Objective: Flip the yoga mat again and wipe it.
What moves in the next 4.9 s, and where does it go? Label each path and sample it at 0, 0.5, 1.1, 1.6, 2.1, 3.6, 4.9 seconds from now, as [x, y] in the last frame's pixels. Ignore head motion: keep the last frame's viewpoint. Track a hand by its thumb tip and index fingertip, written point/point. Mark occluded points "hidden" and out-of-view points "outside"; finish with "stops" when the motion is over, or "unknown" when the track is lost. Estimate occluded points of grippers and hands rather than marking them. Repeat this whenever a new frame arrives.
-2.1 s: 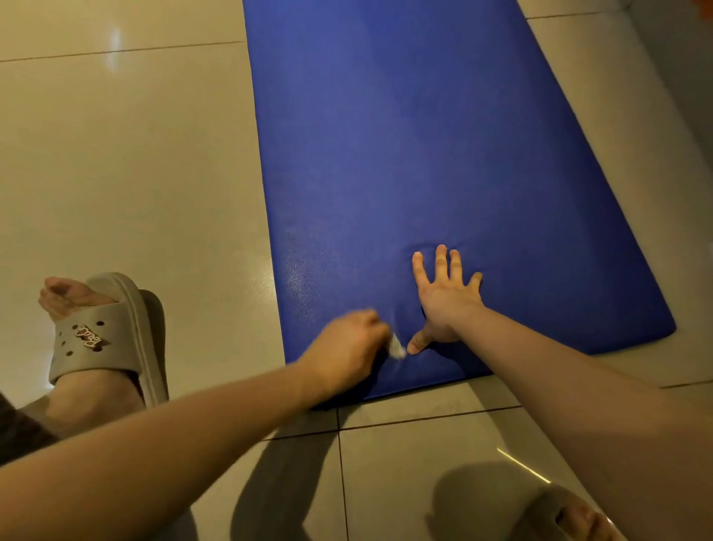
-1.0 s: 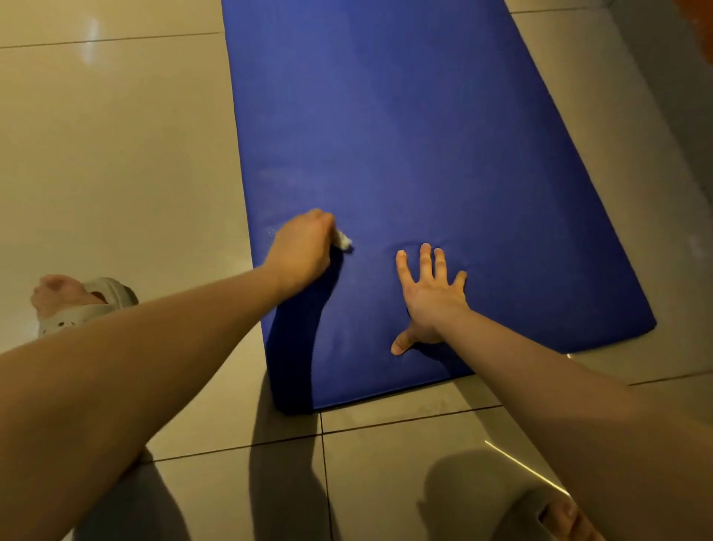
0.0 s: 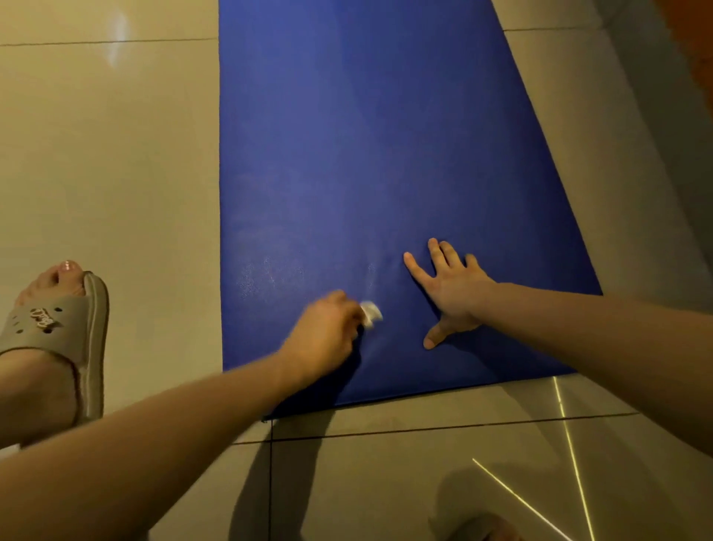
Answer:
crumpled white wipe: [370, 313] [339, 238] [364, 251] [406, 355] [394, 275] [403, 344] [327, 338]
left hand: [350, 322]/[359, 321] [319, 240]/[326, 243] [347, 259]/[360, 261] [390, 365]/[398, 359] [381, 278]/[386, 284] [382, 353]/[390, 348] [315, 339]/[323, 333]
right hand: [423, 348]/[408, 249] [421, 346]/[409, 249] [422, 345]/[410, 249] [419, 345]/[410, 247] [419, 345]/[411, 246] [417, 346]/[421, 244] [397, 331]/[414, 267]

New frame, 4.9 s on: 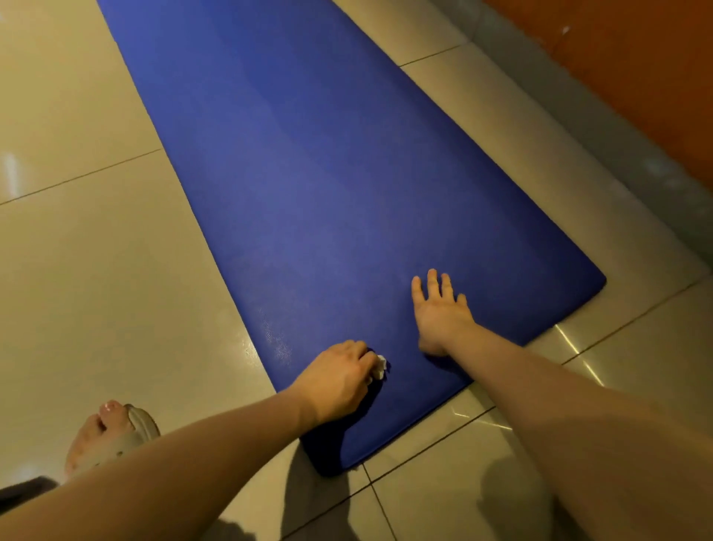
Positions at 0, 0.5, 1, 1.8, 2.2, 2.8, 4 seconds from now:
crumpled white wipe: [379, 367] [319, 366] [310, 371] [264, 332] [241, 260] [250, 289] [297, 322]
left hand: [370, 372]/[373, 365] [308, 364]/[316, 356] [298, 368]/[305, 362] [260, 335]/[258, 338] [226, 261]/[234, 266] [234, 294]/[243, 291] [284, 321]/[288, 327]
right hand: [430, 336]/[420, 276] [339, 429]/[377, 363] [340, 391]/[374, 362] [300, 348]/[347, 311] [299, 347]/[346, 312] [309, 315]/[347, 310] [321, 319]/[358, 303]

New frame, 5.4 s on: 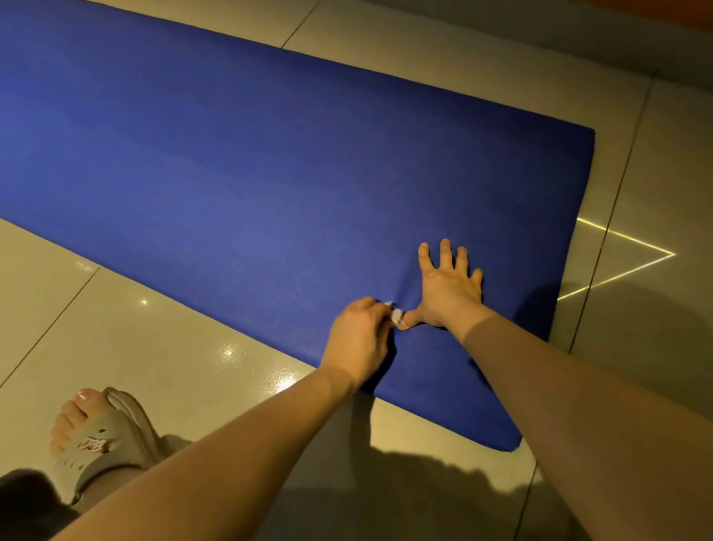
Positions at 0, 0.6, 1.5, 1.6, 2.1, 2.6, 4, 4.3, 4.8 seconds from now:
crumpled white wipe: [394, 315] [362, 289] [363, 269] [311, 250] [394, 276] [387, 257] [408, 229] [295, 202] [343, 198]
left hand: [384, 316]/[386, 316] [363, 294]/[358, 305] [351, 271]/[356, 275] [301, 250]/[306, 256] [384, 277]/[385, 276] [376, 257]/[379, 264] [404, 224]/[402, 233] [289, 202]/[289, 210] [334, 211]/[340, 208]
right hand: [394, 325]/[426, 240] [396, 324]/[425, 242] [395, 324]/[425, 242] [396, 325]/[425, 242] [395, 324]/[425, 240] [396, 325]/[429, 234] [396, 324]/[429, 232] [388, 291]/[423, 220] [361, 290]/[390, 211]

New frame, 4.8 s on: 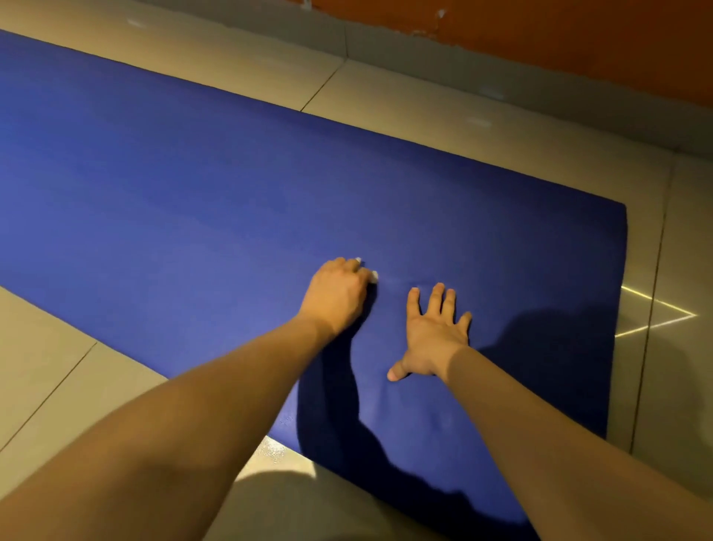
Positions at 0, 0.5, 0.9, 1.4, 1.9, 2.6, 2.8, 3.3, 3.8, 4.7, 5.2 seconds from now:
crumpled white wipe: [369, 272] [380, 277] [285, 267] [279, 270] [352, 315] [316, 314] [265, 297] [260, 311] [342, 352] [295, 351] [337, 395]
left hand: [359, 286]/[365, 283] [381, 310]/[377, 283] [326, 309]/[289, 274] [319, 323]/[285, 274] [364, 392]/[347, 316] [338, 383]/[313, 316] [314, 343]/[268, 297] [302, 362]/[272, 314] [372, 432]/[342, 355] [309, 414]/[292, 353] [362, 487]/[337, 404]
right hand: [389, 377]/[418, 287] [389, 378]/[419, 285] [388, 379]/[419, 286] [388, 378]/[419, 285] [388, 379]/[419, 284] [387, 380]/[417, 284] [387, 380]/[418, 284] [385, 380]/[417, 284] [386, 378]/[417, 282] [387, 378]/[418, 282] [391, 388]/[385, 332]

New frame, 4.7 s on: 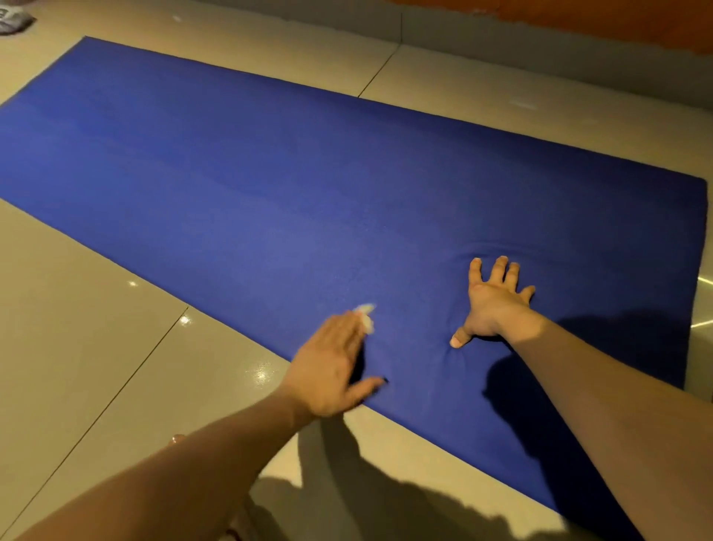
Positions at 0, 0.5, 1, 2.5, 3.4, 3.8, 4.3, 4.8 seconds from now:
crumpled white wipe: [365, 317] [407, 357] [339, 332] [352, 379] [263, 337] [320, 368] [283, 346] [220, 285]
left hand: [381, 373]/[362, 320] [434, 438]/[406, 366] [385, 400]/[353, 336] [367, 465]/[354, 383] [248, 340]/[251, 340] [311, 372]/[317, 362] [274, 348]/[278, 344] [209, 291]/[210, 288]
right hand: [451, 346]/[480, 257] [456, 355]/[448, 304] [409, 423]/[436, 323] [408, 438]/[410, 385] [391, 397]/[404, 373] [377, 394]/[408, 363] [354, 393]/[396, 371] [343, 390]/[403, 373]

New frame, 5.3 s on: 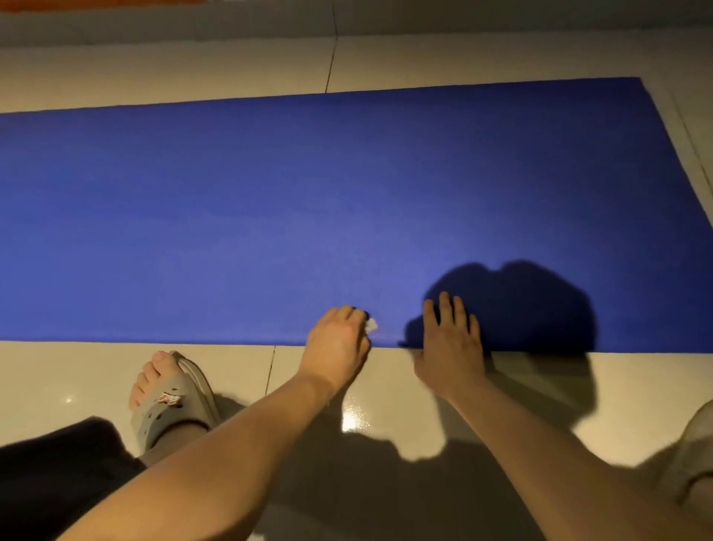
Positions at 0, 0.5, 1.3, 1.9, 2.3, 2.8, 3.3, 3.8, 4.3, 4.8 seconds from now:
crumpled white wipe: [370, 326] [362, 315] [309, 313] [304, 311] [423, 307] [317, 305] [371, 297] [423, 292] [401, 290] [346, 289]
left hand: [363, 331]/[364, 319] [352, 313]/[357, 323] [287, 336]/[265, 276] [236, 322]/[269, 267] [239, 320]/[270, 265] [243, 316]/[271, 267] [257, 247]/[254, 225] [282, 248]/[278, 218] stops
right hand: [416, 346]/[429, 296] [363, 333]/[359, 312] [326, 327]/[316, 321] [322, 312]/[319, 323] [434, 326]/[423, 326] [323, 315]/[320, 311] [374, 302]/[374, 306] [428, 298]/[427, 300] [405, 298]/[406, 299] [351, 298]/[347, 300]

